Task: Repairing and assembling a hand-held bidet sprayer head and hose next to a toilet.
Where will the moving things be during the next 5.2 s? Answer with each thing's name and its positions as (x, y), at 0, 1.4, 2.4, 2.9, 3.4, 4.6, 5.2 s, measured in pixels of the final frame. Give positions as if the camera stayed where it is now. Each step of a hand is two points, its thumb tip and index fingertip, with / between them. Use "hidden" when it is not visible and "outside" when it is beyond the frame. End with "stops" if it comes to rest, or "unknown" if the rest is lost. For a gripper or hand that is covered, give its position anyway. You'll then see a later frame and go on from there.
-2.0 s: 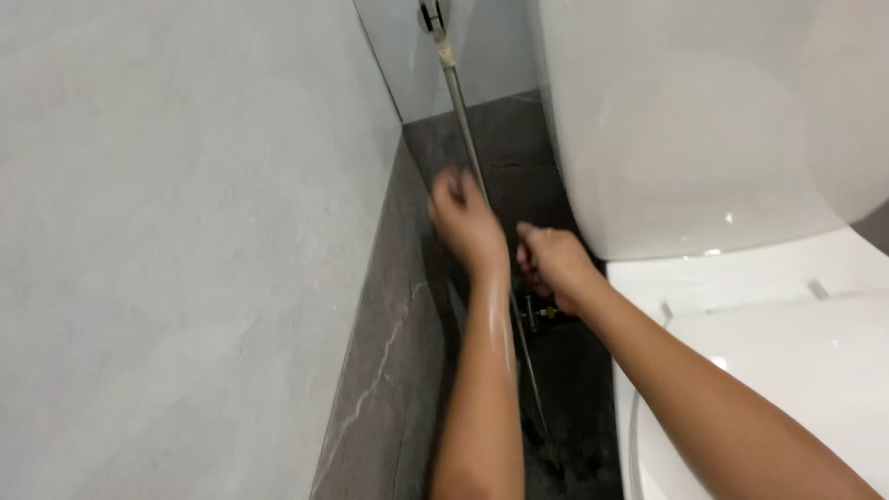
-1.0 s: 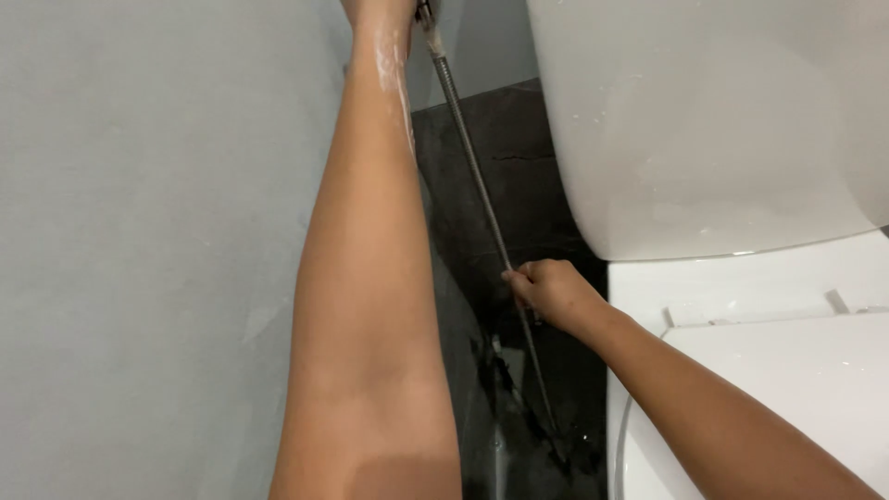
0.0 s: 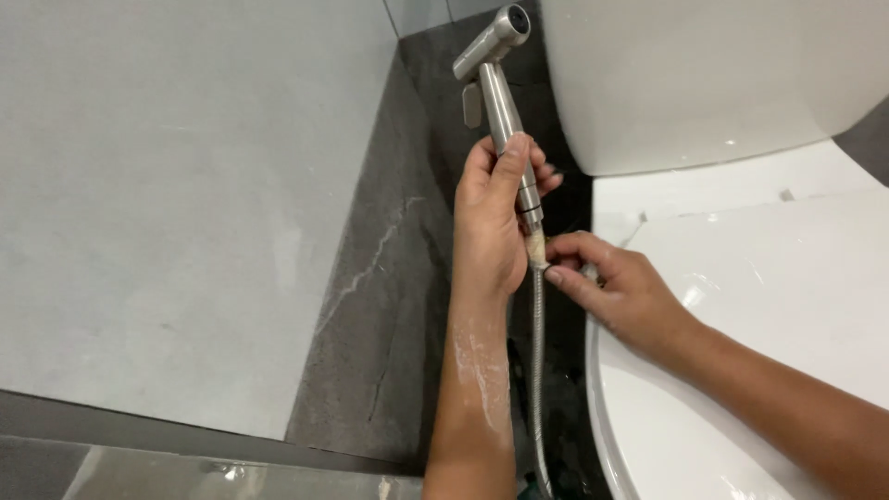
steel bidet sprayer head: (501, 111) (500, 158) (519, 167) (516, 168) (515, 166) (490, 171) (508, 170)
flexible metal hose: (538, 368) (596, 371) (600, 378) (598, 376) (551, 375) (592, 334) (594, 328)
cream sealing tape: (536, 249) (552, 244) (554, 246) (552, 245) (557, 240) (551, 239) (565, 234)
dark crumpled wrapping scrap: (589, 272) hidden hidden hidden (598, 305) (589, 259) hidden
left hand: (509, 133)/(529, 137) (494, 147)/(518, 169) (507, 152)/(529, 173) (499, 150)/(525, 171) (497, 151)/(527, 170) (476, 135)/(486, 123) (502, 140)/(510, 138)
right hand: (548, 275)/(542, 265) (571, 267)/(581, 265) (568, 258)/(573, 246) (573, 258)/(581, 251) (574, 247)/(571, 255) (557, 274)/(559, 234) (574, 234)/(590, 230)

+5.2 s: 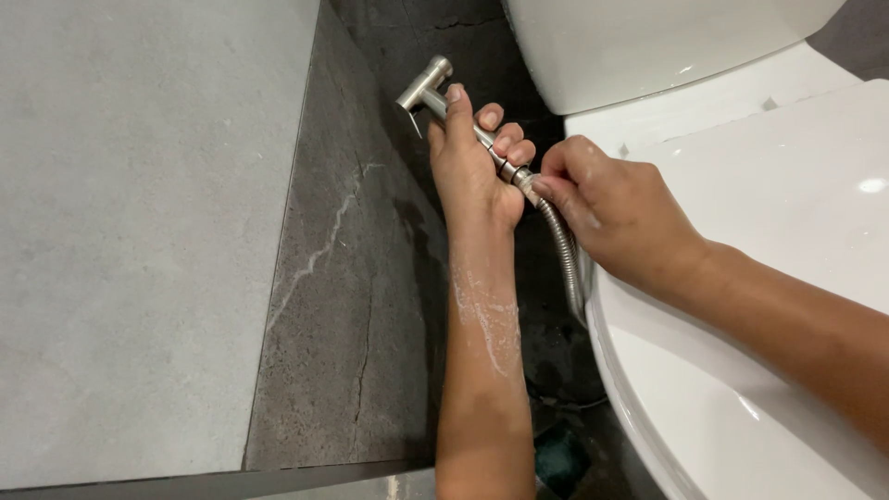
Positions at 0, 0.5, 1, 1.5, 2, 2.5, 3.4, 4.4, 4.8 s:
steel bidet sprayer head: (458, 122) (473, 111) (448, 115) (455, 108) (441, 125) (447, 127) (452, 132) (466, 133) (464, 133)
flexible metal hose: (572, 285) (580, 301) (571, 297) (570, 321) (571, 314) (568, 309) (568, 299) (567, 309) (564, 315)
cream sealing tape: (531, 187) (543, 194) (527, 185) (521, 197) (511, 188) (515, 188) stops
dark crumpled wrapping scrap: hidden hidden (585, 182) hidden hidden hidden hidden hidden (592, 225)
left hand: (449, 90)/(460, 88) (455, 87)/(483, 71) (394, 98)/(449, 76) (436, 100)/(486, 97) (414, 117)/(461, 112) (426, 117)/(468, 119) (437, 120)/(469, 125) (452, 122)/(484, 123) (454, 124)/(485, 126)
right hand: (539, 185)/(557, 180) (551, 168)/(545, 192) (542, 190)/(540, 188) (539, 182)/(544, 194) (534, 195)/(532, 184) (531, 193)/(529, 175) (535, 193)/(540, 179) (540, 190)/(549, 176) (544, 173)/(540, 190)

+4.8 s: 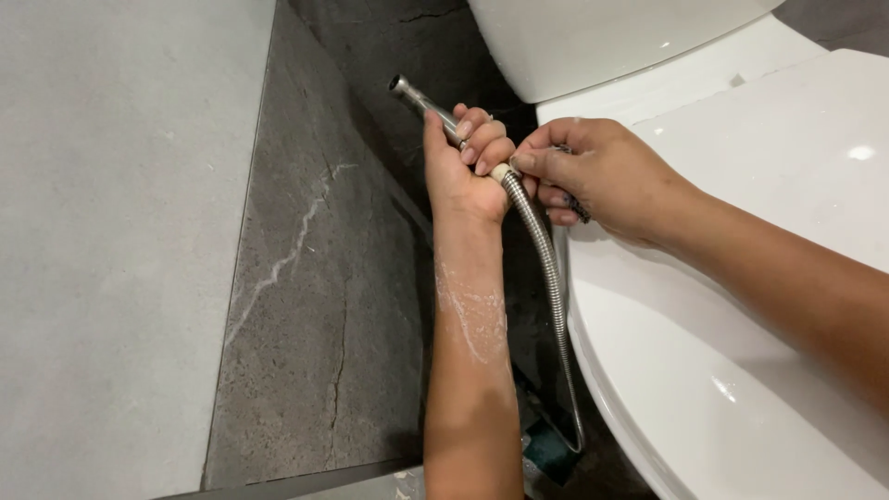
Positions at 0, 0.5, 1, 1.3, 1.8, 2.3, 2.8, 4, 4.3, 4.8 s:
steel bidet sprayer head: (440, 119) (445, 114) (439, 112) (424, 127) (430, 109) (425, 114) (431, 108) (418, 100) (419, 107) (396, 75)
flexible metal hose: (556, 299) (558, 301) (550, 293) (554, 300) (555, 299) (555, 296) (555, 297) (564, 303) (547, 275) (543, 264)
cream sealing tape: (501, 172) (510, 174) (503, 178) (488, 187) (505, 172) (494, 173) (507, 169) (513, 191) (500, 180) (489, 157)
dark crumpled wrapping scrap: (574, 206) (547, 160) (537, 170) (538, 167) (541, 163) (530, 166) (568, 211) (586, 228) (554, 219) (575, 209)
left hand: (430, 111)/(460, 111) (426, 106)/(464, 111) (424, 104)/(455, 94) (394, 111)/(436, 112) (396, 95)/(445, 100) (392, 103)/(436, 102) (399, 94)/(444, 96) (377, 77)/(446, 114) (408, 75)/(434, 79) (414, 84)/(398, 46)
right hand: (520, 155)/(519, 173) (520, 159)/(527, 169) (524, 179)/(523, 168) (503, 203)/(511, 183) (519, 167)/(525, 167) (507, 178)/(522, 171) (516, 150)/(525, 173) (517, 189)/(524, 218) (510, 151)/(506, 168) (512, 147)/(498, 172)

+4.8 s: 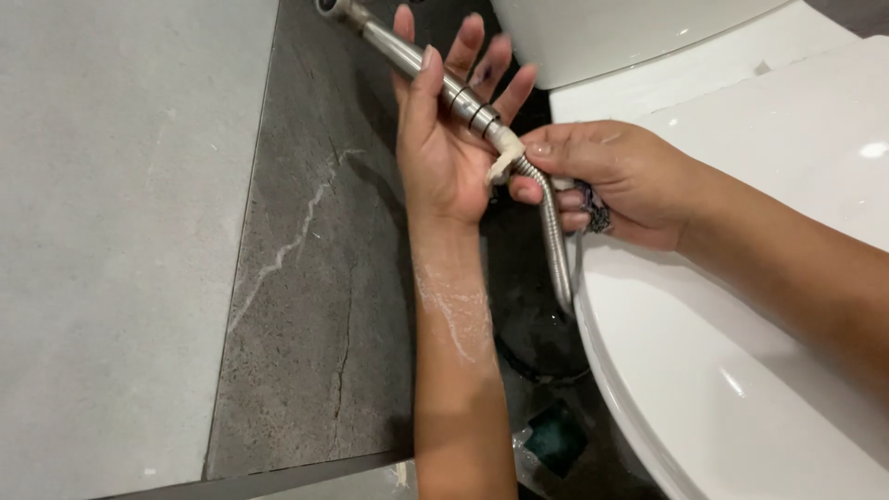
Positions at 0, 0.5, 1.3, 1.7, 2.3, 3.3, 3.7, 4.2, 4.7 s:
steel bidet sprayer head: (414, 65) (409, 80) (423, 92) (428, 95) (434, 93) (418, 87) (430, 88) (426, 90) (442, 88)
flexible metal hose: (557, 264) (552, 245) (558, 242) (559, 262) (559, 253) (548, 249) (553, 251) (548, 250) (554, 258)
cream sealing tape: (506, 153) (505, 153) (517, 148) (525, 129) (528, 147) (495, 164) (508, 157) (500, 160) (521, 162)
dark crumpled wrapping scrap: (593, 208) (582, 185) (564, 148) (596, 184) (593, 194) (560, 159) (568, 153) (579, 145) (569, 147)
left hand: (431, 76)/(415, 36) (420, 61)/(396, 43) (420, 71)/(443, 59) (414, 78)/(436, 61) (418, 74)/(447, 56) (423, 69)/(441, 54) (428, 73)/(453, 76) (403, 73)/(438, 74) (415, 74)/(455, 80)
right hand: (531, 143)/(515, 168) (522, 170)/(531, 155) (531, 146)/(540, 142) (545, 113)/(534, 135) (542, 133)/(545, 142) (523, 171)/(513, 156) (530, 165)/(542, 154) (533, 152)/(521, 163) (534, 149)/(534, 163)

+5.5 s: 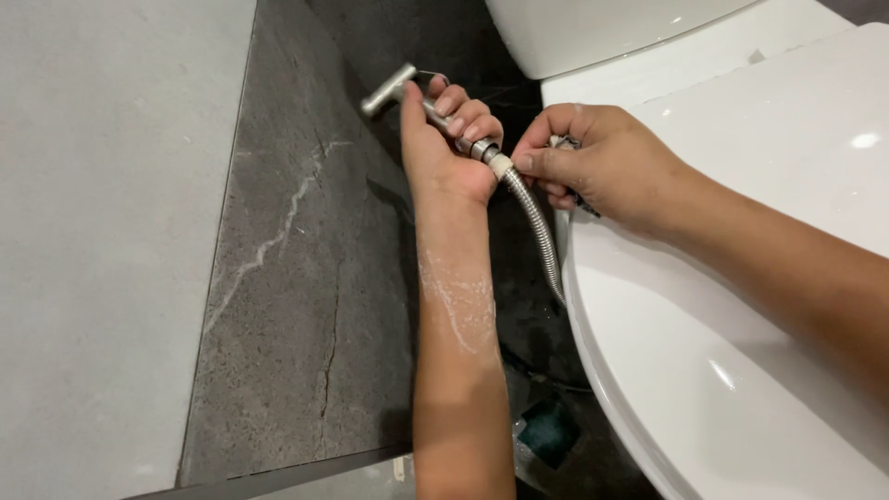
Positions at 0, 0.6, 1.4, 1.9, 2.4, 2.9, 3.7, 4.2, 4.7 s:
steel bidet sprayer head: (428, 111) (422, 103) (395, 89) (397, 73) (393, 78) (415, 86) (423, 96) (428, 104) (428, 105)
flexible metal hose: (547, 250) (552, 265) (545, 216) (544, 214) (538, 224) (539, 219) (541, 220) stops
cream sealing tape: (501, 165) (507, 164) (503, 138) (502, 131) (489, 149) (501, 146) (500, 149) (510, 150) (510, 147)
dark crumpled wrapping scrap: (571, 174) (582, 211) (564, 138) (560, 142) (543, 149) hidden hidden (560, 134) hidden
left hand: (405, 80)/(439, 78) (384, 75)/(433, 86) (432, 84)/(398, 67) (428, 69)/(401, 52) (403, 59)/(391, 32) (421, 65)/(413, 56) (424, 78)/(439, 83) (431, 83)/(446, 98) (436, 86)/(451, 106)
right hand: (520, 158)/(524, 166) (521, 164)/(518, 183) (543, 150)/(536, 145) (517, 159)/(521, 151) (505, 162)/(512, 134) (517, 150)/(518, 133) (522, 164)/(516, 140) (525, 146)/(524, 143) (526, 143)/(532, 132)

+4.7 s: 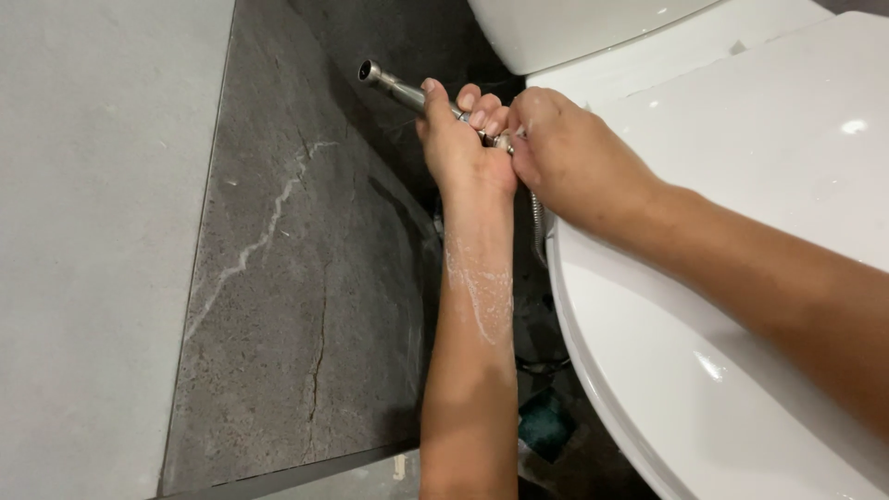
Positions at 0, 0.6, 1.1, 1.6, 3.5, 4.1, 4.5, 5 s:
steel bidet sprayer head: (420, 101) (428, 91) (428, 82) (420, 84) (181, 141) outside (714, 2) (637, 116)
flexible metal hose: (538, 222) (538, 217) (542, 209) (536, 216) (346, 246) (633, 157) (621, 178) (569, 192)
dark crumpled wrapping scrap: hidden hidden (544, 114) (562, 124) hidden hidden hidden hidden
left hand: (427, 81)/(443, 101) (443, 77)/(444, 73) (435, 71)/(426, 59) (416, 64)/(425, 58) (174, 172)/(212, 139) (597, 23)/(602, 14) (624, 130)/(606, 109) (536, 177)/(533, 173)
right hand: (519, 138)/(526, 128) (520, 159)/(521, 132) (532, 129)/(532, 132) (521, 135)/(517, 128) outside (663, 2)/outside (617, 94)/(623, 80) (559, 142)/(549, 124)

